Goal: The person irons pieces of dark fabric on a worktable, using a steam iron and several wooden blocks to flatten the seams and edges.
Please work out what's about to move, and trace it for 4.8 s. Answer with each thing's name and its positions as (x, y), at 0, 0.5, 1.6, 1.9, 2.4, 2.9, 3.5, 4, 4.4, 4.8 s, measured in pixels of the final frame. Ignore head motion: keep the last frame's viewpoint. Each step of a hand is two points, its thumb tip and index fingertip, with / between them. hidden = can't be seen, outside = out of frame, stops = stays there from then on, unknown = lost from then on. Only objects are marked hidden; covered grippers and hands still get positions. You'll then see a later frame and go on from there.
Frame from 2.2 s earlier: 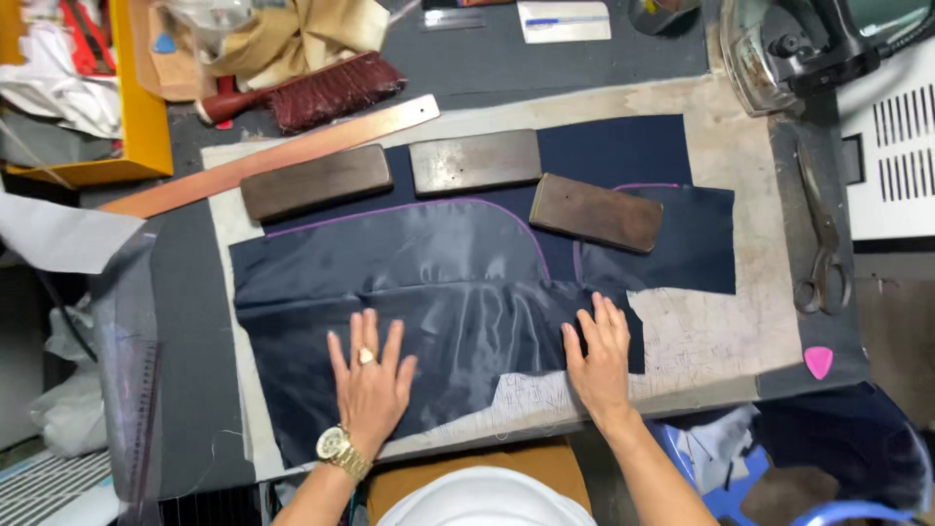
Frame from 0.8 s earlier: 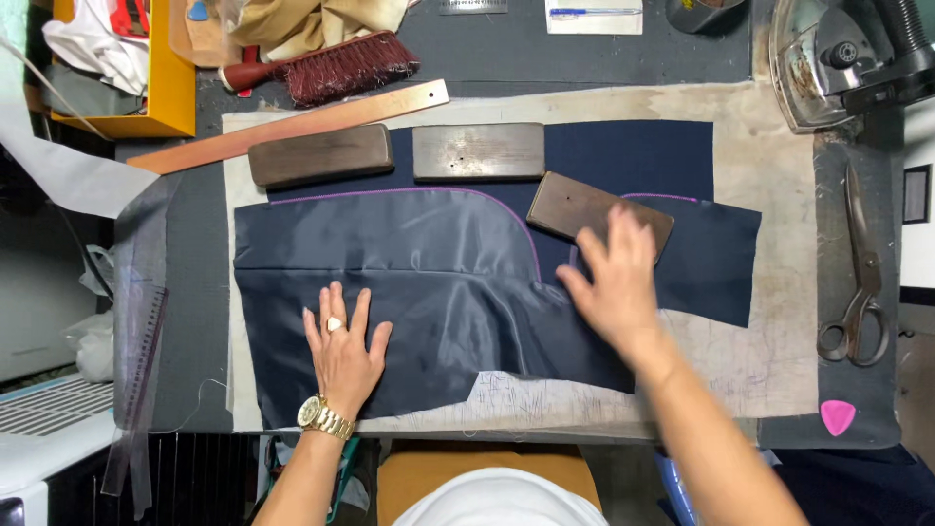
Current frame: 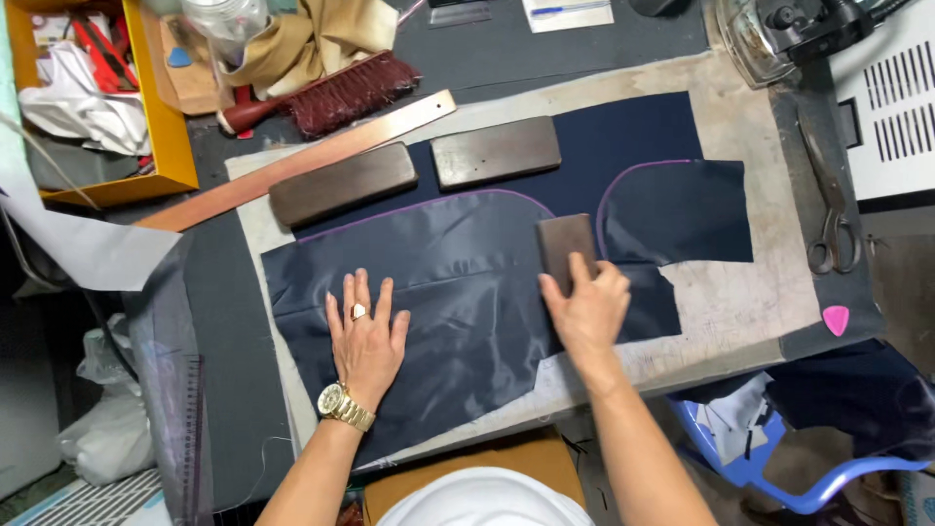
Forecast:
brown wooden block: (570, 263) (593, 280) stops
steam iron: (789, 37) (789, 37) (789, 37) (789, 37) (789, 37) (789, 37) (789, 37) (761, 32) (758, 176) (502, 258)
left hand: (406, 314)/(390, 283) (325, 322)/(313, 300) (339, 332)/(304, 302) (341, 332)/(301, 304) (349, 335)/(319, 306) (349, 343)/(315, 313) (346, 347)/(308, 314) (344, 349)/(308, 313) (349, 352)/(314, 315) (351, 356)/(316, 318)
right hand: (543, 282)/(571, 260) (446, 300)/(447, 285) (366, 348)/(365, 333) (376, 365)/(374, 350) (356, 343)/(353, 333) (407, 336)/(403, 319) (772, 62)/(798, 32) (773, 14)/outside (800, 109)/(807, 138) (493, 235)/(527, 247)

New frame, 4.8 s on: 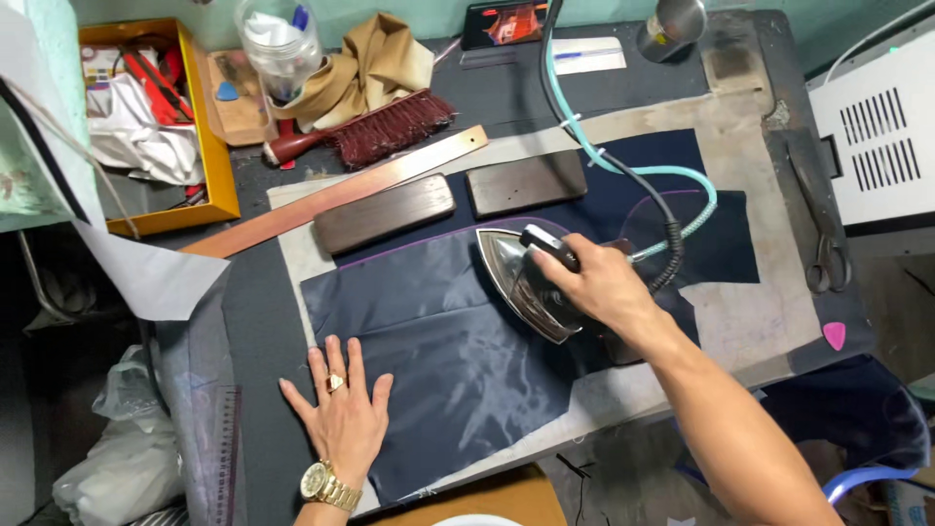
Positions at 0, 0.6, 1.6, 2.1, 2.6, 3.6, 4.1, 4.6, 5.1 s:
wooden block with small holes: (526, 183) (526, 183) (526, 183) (536, 259) (442, 337) (355, 361) (355, 361) (354, 364) (243, 365)
steam iron: (541, 278) (489, 292) (335, 343) (341, 355) (324, 388) (553, 291) (510, 306) (458, 316) (389, 328)
left hand: (388, 377)/(353, 340) (382, 382)/(348, 344) (464, 206)/(466, 169) (515, 283)/(543, 246) (413, 326)/(435, 327) (344, 377)/(360, 355) (346, 384)/(358, 354) (325, 386)/(353, 356) (226, 419)/(229, 345)
right hand: (540, 255)/(569, 267) (459, 291)/(495, 283) (277, 367)/(319, 350) (272, 367)/(309, 358) (264, 412)/(311, 393) (541, 266)/(567, 282) (491, 300)/(519, 292) (433, 318)/(461, 313) (337, 343)/(376, 334)

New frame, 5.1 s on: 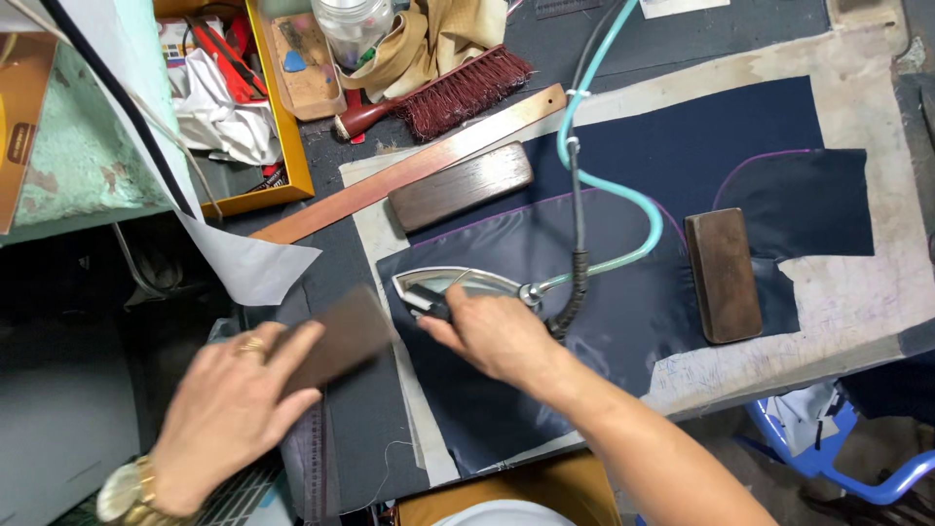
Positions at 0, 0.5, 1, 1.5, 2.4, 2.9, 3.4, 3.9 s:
wooden block with small holes: (330, 342) (512, 244) (574, 281) (433, 327) (423, 336) stops
steam iron: (465, 304) (419, 338) (437, 360) (465, 419) (740, 227) (642, 217) (624, 200) (515, 234)
left hand: (321, 395)/(318, 325) (497, 286)/(509, 231) (553, 316)/(564, 275) (418, 360)/(440, 315) (393, 233)/(387, 244) (417, 242)/(381, 255) stops
right hand: (423, 323)/(459, 313) (356, 361)/(397, 348) (368, 371)/(386, 373) (427, 463)/(464, 427) (748, 243)/(733, 219) (646, 232)/(644, 203) (622, 224)/(619, 198) (500, 265)/(495, 235)

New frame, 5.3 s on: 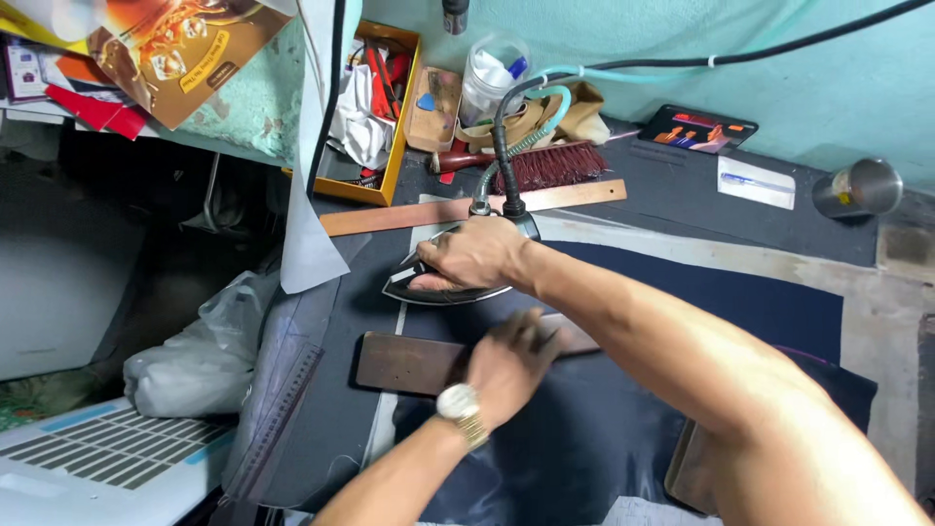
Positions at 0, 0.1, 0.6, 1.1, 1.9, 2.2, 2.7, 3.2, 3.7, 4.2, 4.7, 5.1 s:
brown wooden block: (692, 468) (692, 468) (692, 468) (692, 468) (692, 468) (692, 468) (692, 468) (692, 468) (692, 468) (692, 468) (692, 468) (737, 462)
wooden block with small holes: (413, 365) (413, 365) (413, 365) (434, 363) (425, 347) (425, 347) (434, 340) (499, 379) (496, 365) (500, 364) (524, 353) (549, 342)
dark wooden block: (555, 336) (553, 322) (459, 284) stops
steam iron: (456, 270) (454, 266) (484, 238) (758, 423) (526, 440) (455, 427) outside outside (526, 451) outside outside outside
left hand: (535, 350)/(554, 328) (549, 334)/(556, 316) (441, 323)/(454, 299) (436, 383)/(448, 349) (442, 483)/(451, 454) (367, 457)/(377, 445) (412, 372)/(423, 349) (474, 412)/(487, 387) (473, 391)/(491, 372) (475, 398)/(494, 370) (502, 388)/(519, 362) (735, 480)/(707, 424)
right hand: (417, 284)/(432, 252) (418, 283)/(429, 252) (433, 241)/(455, 218) (763, 392)/(773, 407) (500, 444)/(528, 426) (417, 447)/(453, 426) outside outside (500, 481)/(531, 458) outside outside outside

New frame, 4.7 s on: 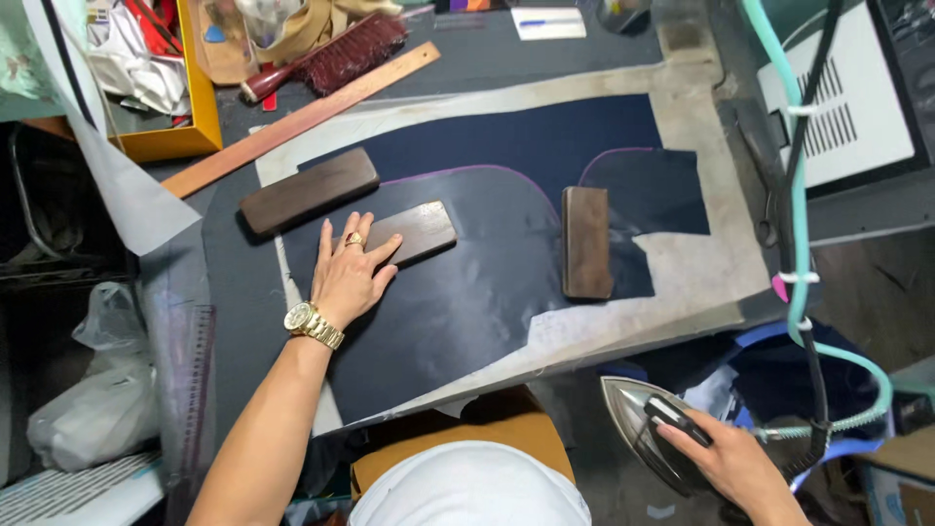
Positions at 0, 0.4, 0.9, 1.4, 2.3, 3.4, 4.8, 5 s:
brown wooden block: (586, 243) (606, 237) (480, 295) (439, 374) (658, 307) (584, 274) (262, 340) (254, 345)
wooden block with small holes: (408, 235) (424, 214) stops
steam iron: (665, 431) (709, 361) (728, 301) (514, 280) (723, 375) (692, 300) (705, 44) (705, 44)
left hand: (395, 266)/(400, 239) (602, 254)/(566, 221) (496, 331)/(476, 301) (455, 409)/(439, 385) (633, 340)/(645, 308) (580, 303)/(583, 274) (295, 362)/(263, 345) (267, 351)/(251, 337)
right hand: (664, 433)/(666, 417) (722, 361)/(715, 351) (750, 301)/(741, 283) (519, 315)/(526, 281) (719, 384)/(739, 382) (703, 314)/(714, 302) unknown

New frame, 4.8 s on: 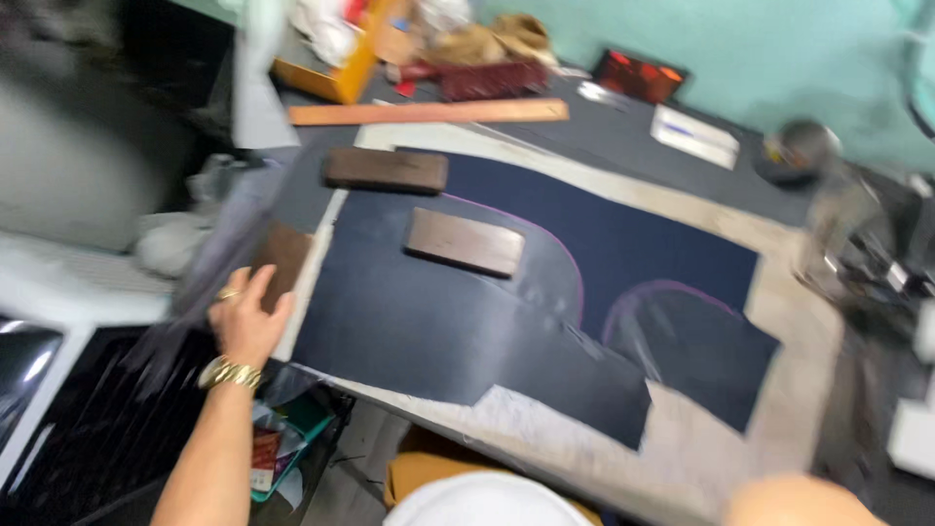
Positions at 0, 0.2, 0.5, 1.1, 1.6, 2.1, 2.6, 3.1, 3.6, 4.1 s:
wooden block with small holes: (465, 243) (465, 243) (465, 243) (719, 403) (739, 487) (739, 487) (739, 487) (743, 441) (747, 351) (719, 267)
dark wooden block: (384, 171) (384, 171) (384, 171) (600, 156) (605, 147) stops
navy fabric panel with purple-piped lining: (519, 292) (519, 292) (519, 292) (519, 292) (527, 302) stops
left hand: (286, 297)/(270, 270) (273, 276)/(267, 258) (357, 212)/(362, 181) (589, 174)/(631, 160) (493, 343)/(511, 333) (521, 386)/(542, 374) (594, 408)/(618, 401) (604, 425)/(605, 425) (615, 404)/(626, 404) (609, 409)/(609, 413)

